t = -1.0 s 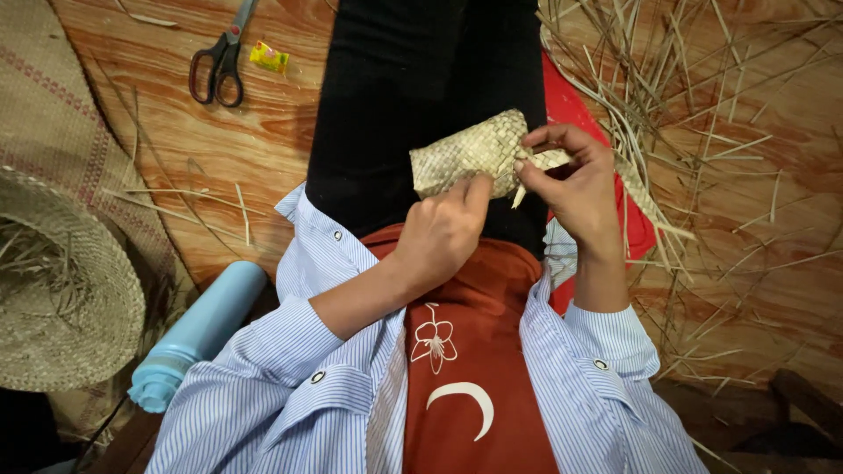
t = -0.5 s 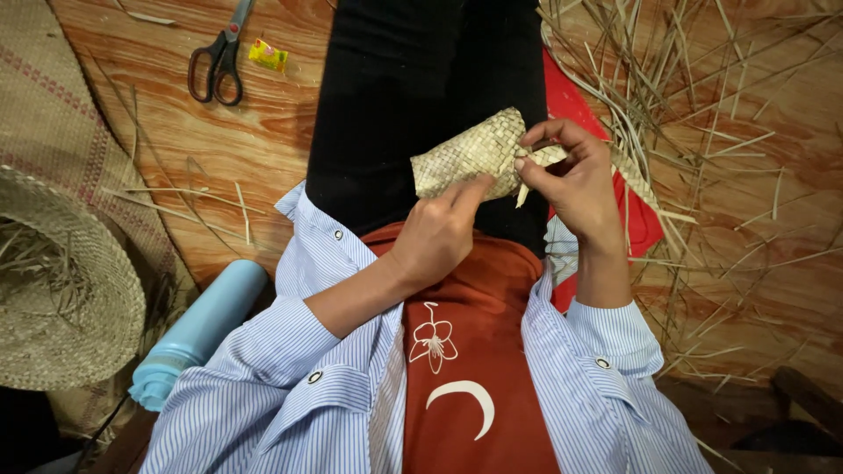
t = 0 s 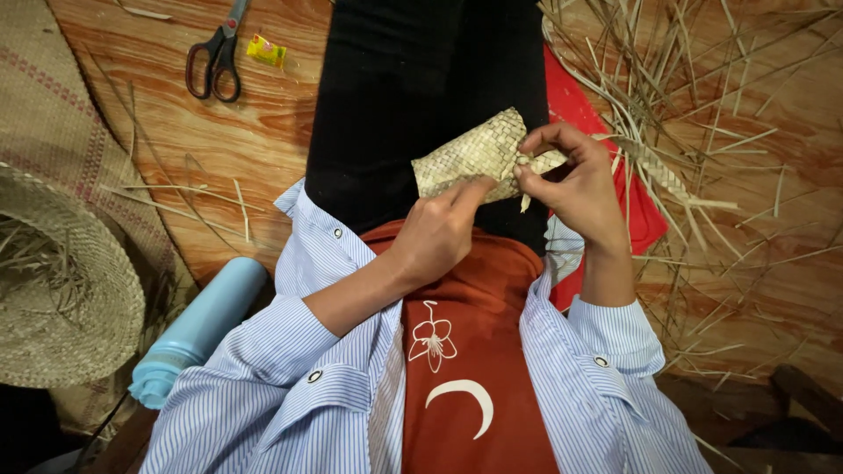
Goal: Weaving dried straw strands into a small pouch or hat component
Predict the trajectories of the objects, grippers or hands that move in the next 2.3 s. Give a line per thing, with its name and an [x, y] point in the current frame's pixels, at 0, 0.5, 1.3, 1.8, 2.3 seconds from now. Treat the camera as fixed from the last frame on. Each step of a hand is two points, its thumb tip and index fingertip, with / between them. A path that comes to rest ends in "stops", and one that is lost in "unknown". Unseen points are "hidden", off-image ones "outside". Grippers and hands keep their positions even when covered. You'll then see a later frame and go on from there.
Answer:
small woven straw pouch with braided strap: [476, 158] [475, 159] [489, 162] [500, 153] [516, 72]
thin pink weaving tool: hidden hidden hidden [383, 166] [398, 136]
left hand: [474, 203]/[500, 179] [479, 194]/[498, 181] [476, 176]/[474, 170] [484, 177]/[493, 160] [483, 97]/[505, 84]
right hand: [513, 173]/[522, 145] [513, 171]/[522, 149] [524, 167]/[529, 144] [522, 164]/[529, 144] [560, 83]/[578, 75]

